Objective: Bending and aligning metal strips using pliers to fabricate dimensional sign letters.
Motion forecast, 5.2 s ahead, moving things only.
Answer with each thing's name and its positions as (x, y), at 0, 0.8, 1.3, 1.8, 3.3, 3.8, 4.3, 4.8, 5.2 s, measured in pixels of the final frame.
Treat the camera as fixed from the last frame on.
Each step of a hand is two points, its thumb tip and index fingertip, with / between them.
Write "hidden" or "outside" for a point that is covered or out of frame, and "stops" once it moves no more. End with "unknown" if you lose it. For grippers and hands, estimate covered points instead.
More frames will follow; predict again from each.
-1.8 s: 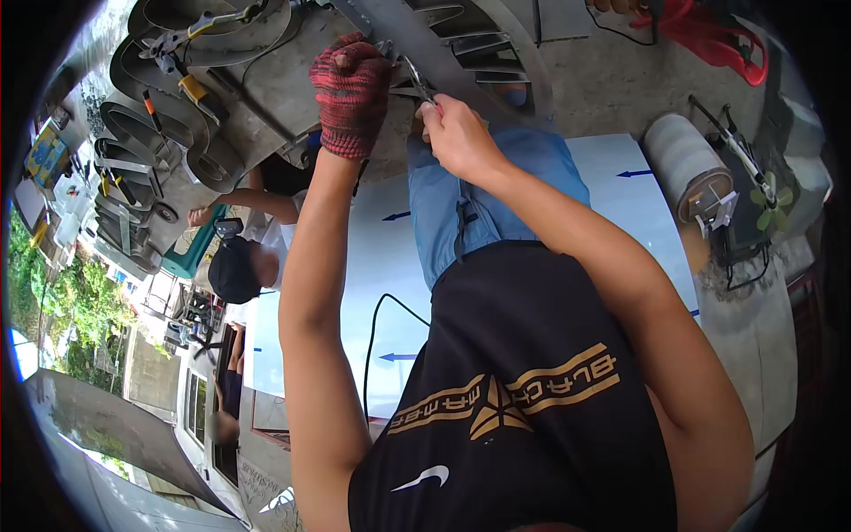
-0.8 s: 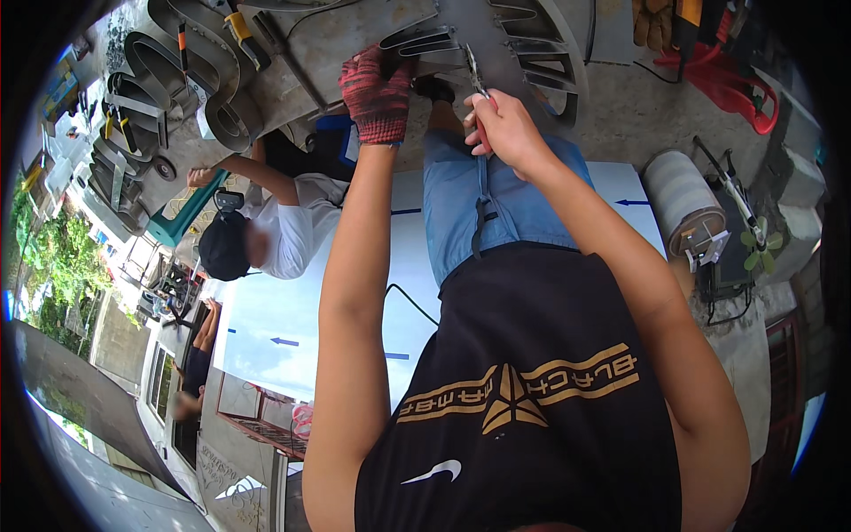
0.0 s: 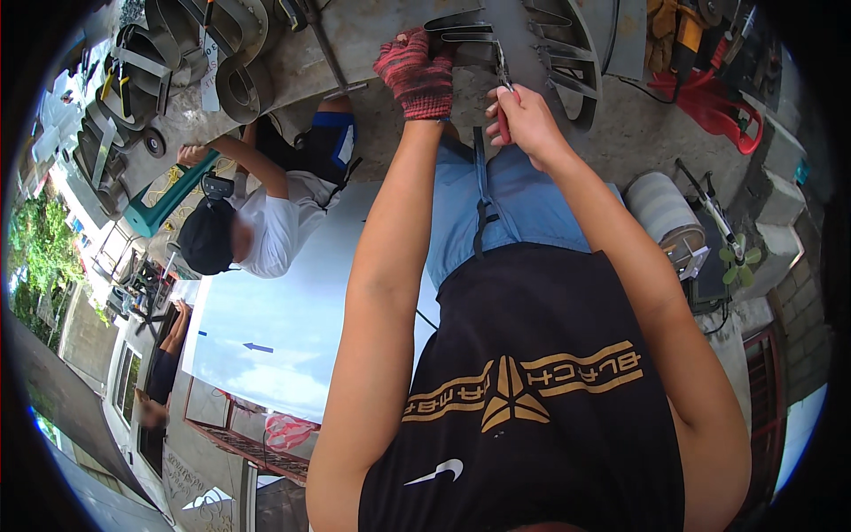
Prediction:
red-handled long-nose pliers: (505, 86) (446, 126) (440, 123) (409, 113) (397, 40) (398, 52) (436, 87) (452, 71) (459, 70)
left hand: (454, 41)/(432, 38) (348, 85)/(344, 73) (379, 37)/(393, 17) outside (495, 44)/(493, 27) (499, 36)/(502, 30) (505, 44)/(500, 44) (501, 42)/(500, 47) (491, 31)/(501, 41)
right hand: (498, 87)/(488, 98) (455, 123)/(425, 123) (450, 121)/(421, 122) (421, 115)/(389, 108) (406, 48)/(387, 25) (411, 61)/(387, 41) (451, 96)/(419, 75) (472, 82)/(433, 57) (463, 76)/(432, 67)

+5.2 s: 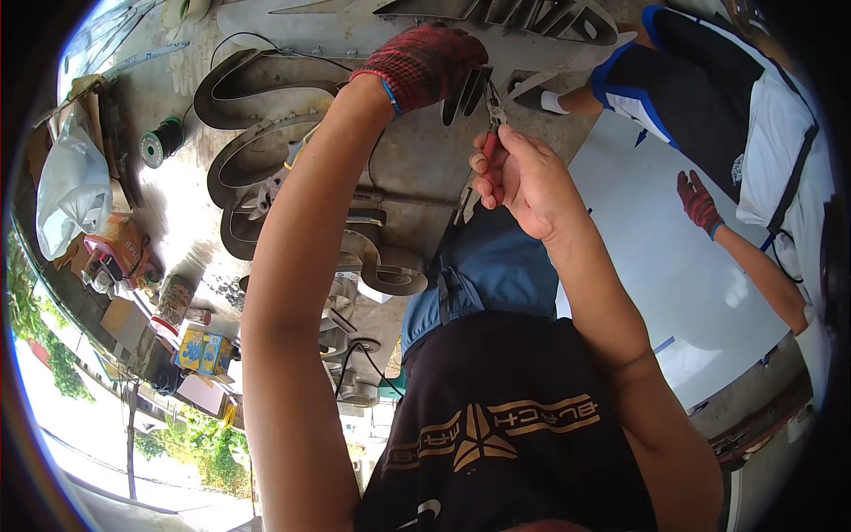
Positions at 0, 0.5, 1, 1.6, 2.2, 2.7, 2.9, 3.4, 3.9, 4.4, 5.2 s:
red-handled long-nose pliers: (496, 126) (497, 127) (517, 131) (508, 111) (503, 108) (495, 121) (480, 167) (440, 162) (454, 136) (461, 138) (452, 145)
left hand: (466, 66)/(479, 60) (461, 71)/(474, 66) (471, 84)/(467, 63) (473, 87)/(467, 70) (469, 90)/(469, 73) (467, 71)/(461, 59) (463, 71)/(453, 57) (467, 56)/(449, 48) (473, 64)/(468, 55) (491, 64)/(475, 53) (503, 71)/(487, 46)
right hand: (504, 126)/(481, 147) (504, 128)/(479, 148) (531, 128)/(498, 146) (519, 110)/(521, 134) (515, 111)/(516, 139) (503, 126)/(497, 152) (491, 163)/(460, 186) (461, 155)/(412, 166) (464, 140)/(420, 143) (470, 143)/(435, 156) (465, 143)/(423, 147)

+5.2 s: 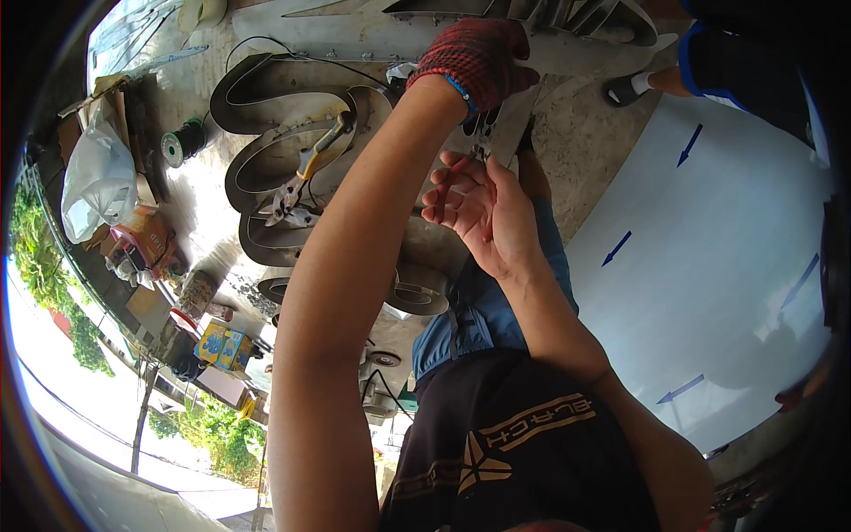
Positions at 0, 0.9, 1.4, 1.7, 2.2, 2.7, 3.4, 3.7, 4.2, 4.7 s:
red-handled long-nose pliers: (475, 157) (476, 159) (476, 158) (479, 158) (471, 160) (482, 153) (478, 159) (469, 188) (487, 172) (490, 148)
left hand: (533, 76)/(515, 49) (536, 81)/(513, 46) (541, 80)/(513, 48) (540, 81)/(513, 51) (531, 76)/(511, 47) (521, 68)/(520, 61) (505, 75)/(496, 49) (494, 102)/(482, 66) (490, 89)/(484, 61) (481, 82)/(478, 60)
right hand: (490, 155)/(443, 158) (494, 161)/(441, 164) (496, 159)/(443, 164) (495, 157)/(448, 169) (489, 159)/(440, 168) (490, 155)/(452, 170) (496, 154)/(454, 173) (495, 162)/(458, 182) (501, 174)/(466, 189) (505, 152)/(471, 163)

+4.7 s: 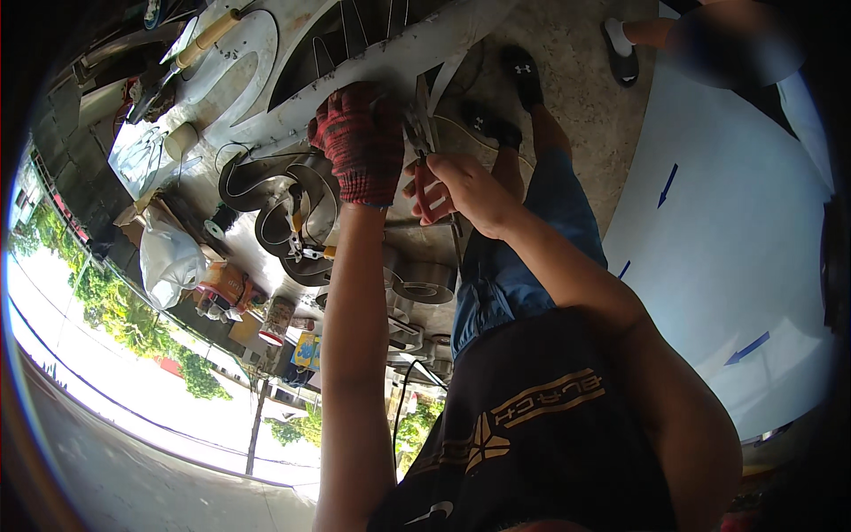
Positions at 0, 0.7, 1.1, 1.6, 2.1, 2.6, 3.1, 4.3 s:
red-handled long-nose pliers: (420, 157) (439, 186) (468, 196) (492, 216) (519, 206) (552, 182) (561, 169) (558, 153)
left hand: (386, 104)/(373, 88) (334, 121)/(313, 104) (370, 226)/(357, 214) (407, 257)/(393, 249) (415, 211)/(400, 197) (439, 154)/(429, 135) (427, 144)/(423, 125) (463, 213)/(463, 196)
right hand: (432, 156)/(410, 176) (448, 184)/(427, 205) (474, 196)/(459, 213) (495, 220)/(489, 229) (519, 210)/(516, 220) (551, 188)/(547, 195) (558, 174)/(555, 182) (561, 172)/(562, 166)

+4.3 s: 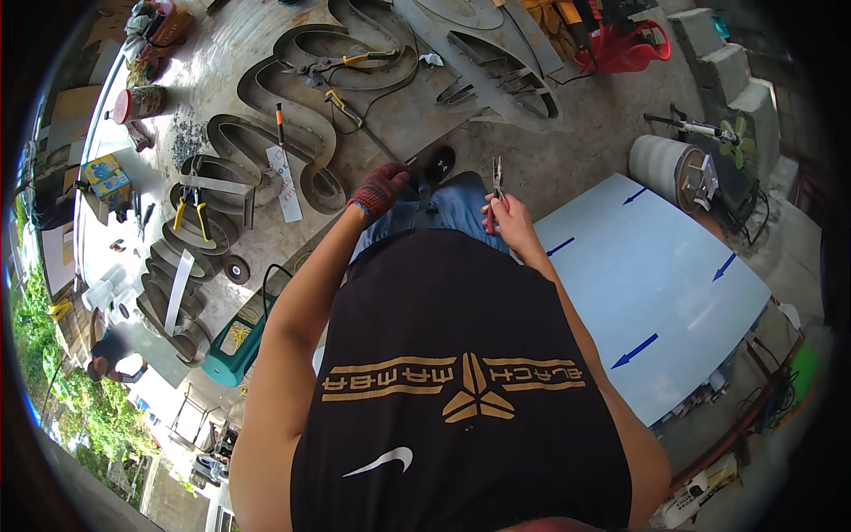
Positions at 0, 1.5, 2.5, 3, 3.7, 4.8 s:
red-handled long-nose pliers: (497, 192) (562, 154) (590, 110) (594, 108) (597, 110) (594, 116)
left hand: (406, 176)/(407, 170) (473, 169)/(473, 164) (520, 155)/(516, 150) (519, 157)/(515, 153) (518, 162)/(514, 159) (510, 166)/(508, 166)
right hand: (494, 198)/(487, 200) (565, 171)/(559, 157) (598, 123)/(589, 116) (603, 121)/(591, 109) (607, 122)/(595, 112) (606, 128)/(594, 116)

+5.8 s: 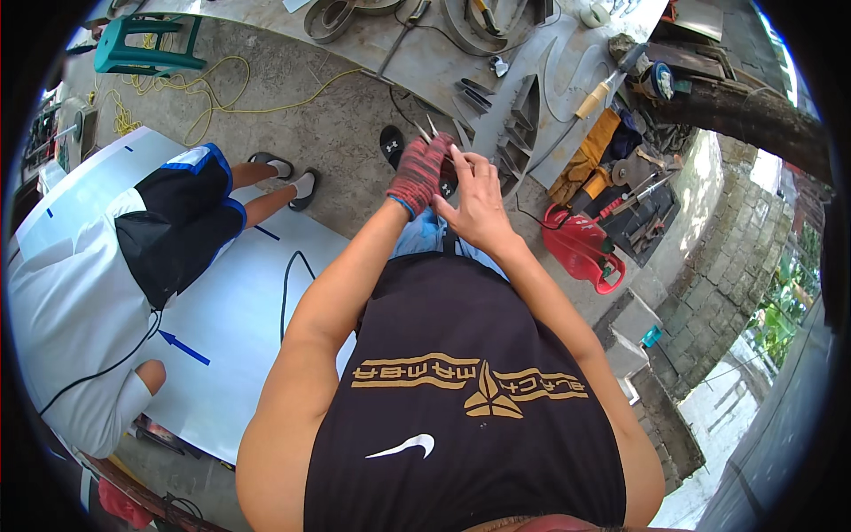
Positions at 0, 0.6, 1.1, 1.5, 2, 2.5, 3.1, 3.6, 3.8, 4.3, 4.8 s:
red-handled long-nose pliers: (437, 144) (389, 31) (367, 49) (367, 49) (367, 49) (367, 49) hidden hidden hidden hidden hidden
slim T-shaped metal hammer: (399, 40) (399, 40) (401, 41) (404, 58) (426, 96) (510, 126) (471, 73) (448, 62) (462, 74) (446, 54) (441, 49)
left hand: (441, 137)/(448, 142) (390, 40)/(388, 35) (390, 69)/(374, 69) (390, 84)/(391, 89) (388, 128)/(387, 126) (471, 127)/(468, 121) (500, 106)/(485, 115) stops
right hand: (445, 193)/(462, 147) (460, 180)/(469, 159) (468, 187)/(474, 170) (489, 179)/(488, 161) (530, 121)/(520, 91) (562, 137)/(569, 132) (508, 64)/(485, 56) (492, 55)/(474, 54) (491, 54)/(472, 55) (489, 48)/(470, 45) (490, 47)/(468, 46)

